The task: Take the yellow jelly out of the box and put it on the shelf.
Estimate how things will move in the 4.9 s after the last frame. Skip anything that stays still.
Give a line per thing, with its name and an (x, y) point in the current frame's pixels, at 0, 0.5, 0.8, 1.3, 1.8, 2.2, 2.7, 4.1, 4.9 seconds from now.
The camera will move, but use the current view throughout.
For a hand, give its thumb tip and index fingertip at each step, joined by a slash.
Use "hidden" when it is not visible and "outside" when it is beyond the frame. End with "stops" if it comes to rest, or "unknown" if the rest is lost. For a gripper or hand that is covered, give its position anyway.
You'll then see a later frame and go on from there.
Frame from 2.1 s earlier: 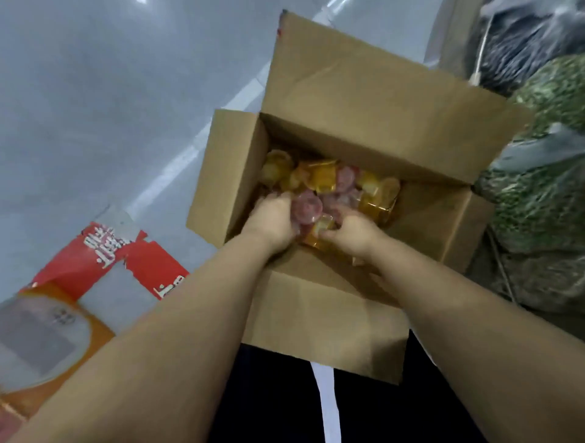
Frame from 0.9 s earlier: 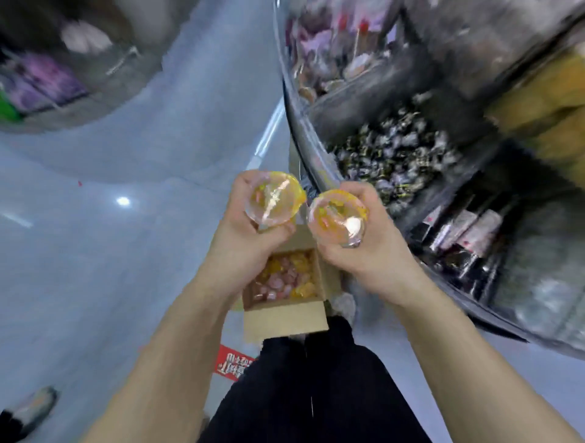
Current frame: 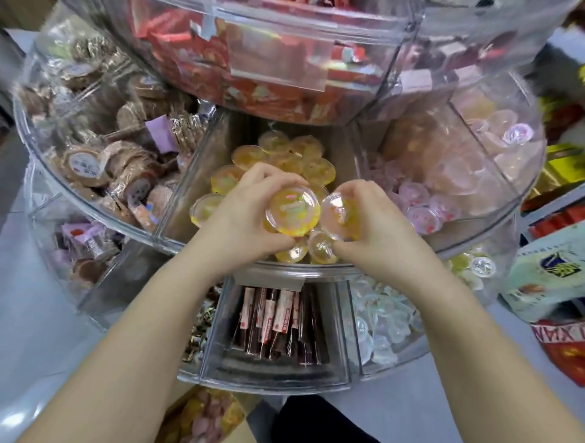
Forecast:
yellow jelly cup: (292, 211) (290, 229) (290, 227) (292, 226) (244, 222) stops
yellow jelly cup: (340, 216) (329, 235) (330, 233) (333, 228) (284, 220) stops
yellow jelly cup: hidden hidden hidden hidden hidden hidden hidden (96, 273) (233, 154)
yellow jelly cup: hidden hidden hidden hidden hidden hidden hidden (168, 291) (279, 161)
left hand: (297, 239)/(310, 188) (289, 255)/(308, 198) (299, 252)/(301, 206) (286, 245)/(302, 201) (135, 299)/(135, 283) outside (191, 413)/(176, 409) (158, 294)/(102, 212) (220, 185)/(223, 134)
right hand: (327, 240)/(329, 195) (323, 256)/(314, 207) (321, 249)/(327, 218) (332, 258)/(330, 217) (185, 273)/(169, 262) (179, 438)/(180, 438) (209, 401)/(214, 373) (161, 326)/(157, 234) (266, 189)/(280, 133)

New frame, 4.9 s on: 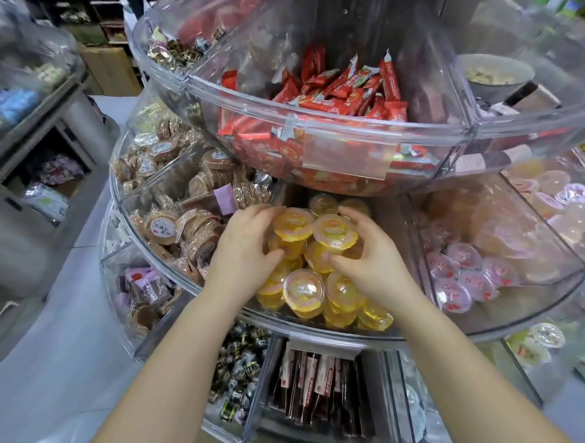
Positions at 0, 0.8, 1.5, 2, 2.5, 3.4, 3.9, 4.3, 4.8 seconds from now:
yellow jelly cup: hidden hidden hidden hidden hidden outside outside (234, 391) (338, 267)
yellow jelly cup: hidden hidden hidden hidden hidden outside outside (307, 401) (415, 255)
left hand: (278, 251)/(283, 205) (290, 245)/(282, 210) (264, 266)/(252, 224) outside outside outside outside (277, 414)/(240, 357) (366, 304)/(337, 242)
right hand: (320, 256)/(334, 204) (316, 257)/(328, 209) (303, 264)/(309, 232) outside outside outside outside (272, 433)/(300, 349) (397, 281)/(405, 230)

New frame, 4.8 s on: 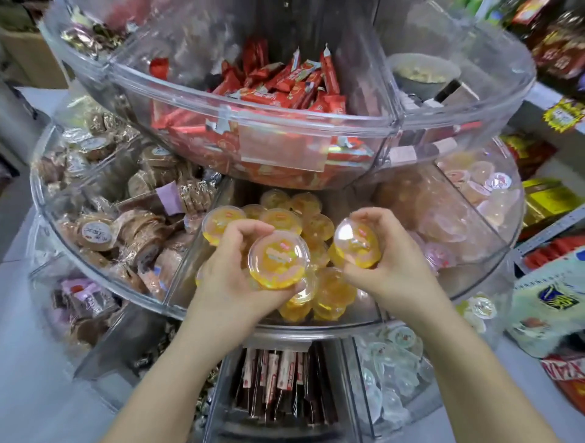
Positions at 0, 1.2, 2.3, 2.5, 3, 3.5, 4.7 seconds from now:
yellow jelly cup: (279, 259) (201, 262) (215, 253) (223, 249) (214, 252) stops
yellow jelly cup: (356, 243) (322, 233) stops
left hand: (309, 294)/(279, 234) (232, 280)/(203, 233) (240, 276)/(208, 217) (243, 273)/(220, 217) (201, 293)/(165, 242) outside outside
right hand: (341, 269)/(347, 220) (314, 252)/(332, 185) (291, 255)/(291, 227) (296, 246)/(296, 221) (257, 266)/(253, 241) outside outside

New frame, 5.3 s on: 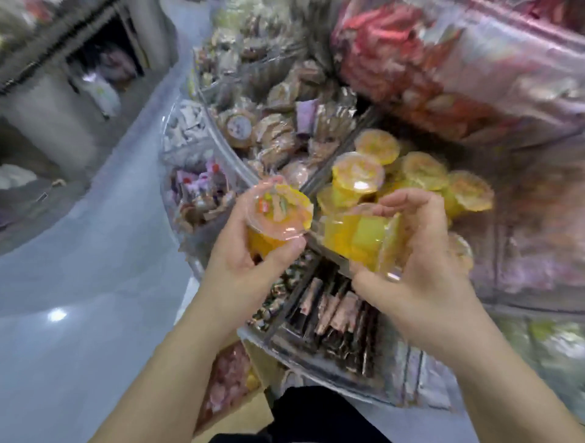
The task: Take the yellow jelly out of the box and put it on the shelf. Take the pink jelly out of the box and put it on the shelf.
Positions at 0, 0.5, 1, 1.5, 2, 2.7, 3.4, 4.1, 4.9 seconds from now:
yellow jelly cup: (279, 214) (427, 221) (437, 216) (403, 201) (400, 202) (400, 192) (408, 192) stops
yellow jelly cup: (366, 241) (511, 252) (487, 245) (461, 230) (455, 217) (447, 212) (454, 213) stops
yellow jelly cup: hidden hidden hidden hidden hidden hidden hidden (228, 382) (229, 368)
left hand: (303, 243)/(288, 191) (446, 255)/(437, 194) (446, 252)/(444, 181) (422, 213)/(381, 175) (376, 230)/(393, 182) (373, 216)/(390, 181) (296, 228)/(300, 218) (189, 425)/(190, 415) (203, 382)/(190, 380)
right hand: (350, 266)/(377, 209) (456, 266)/(495, 217) (441, 256)/(471, 209) (421, 241)/(450, 197) (421, 245)/(459, 203) (419, 237)/(454, 199) (359, 263)/(359, 252) (237, 390)/(237, 387) (228, 363)/(227, 362)

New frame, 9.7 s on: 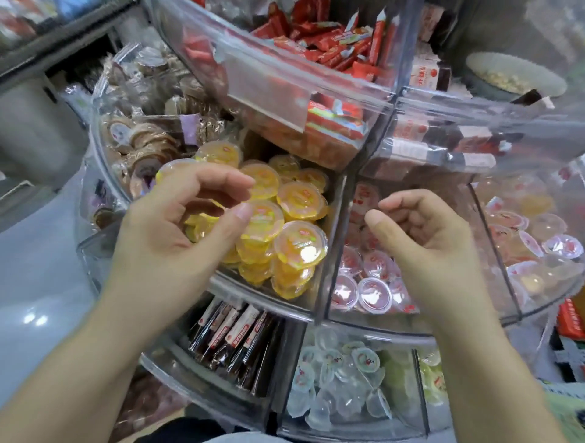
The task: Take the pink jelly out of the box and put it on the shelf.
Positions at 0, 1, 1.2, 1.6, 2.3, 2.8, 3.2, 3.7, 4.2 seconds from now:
open cardboard box: (146, 406) (141, 397) (144, 396) outside outside outside stops
left hand: (248, 205)/(255, 180) (87, 428)/(71, 427) (85, 442)/(84, 431) outside outside outside outside outside outside
right hand: (366, 213)/(375, 211) (175, 391)/(187, 376) (185, 385)/(187, 382) (196, 417)/(198, 416) (289, 438)/(289, 433) outside (282, 438)/(274, 435) outside outside

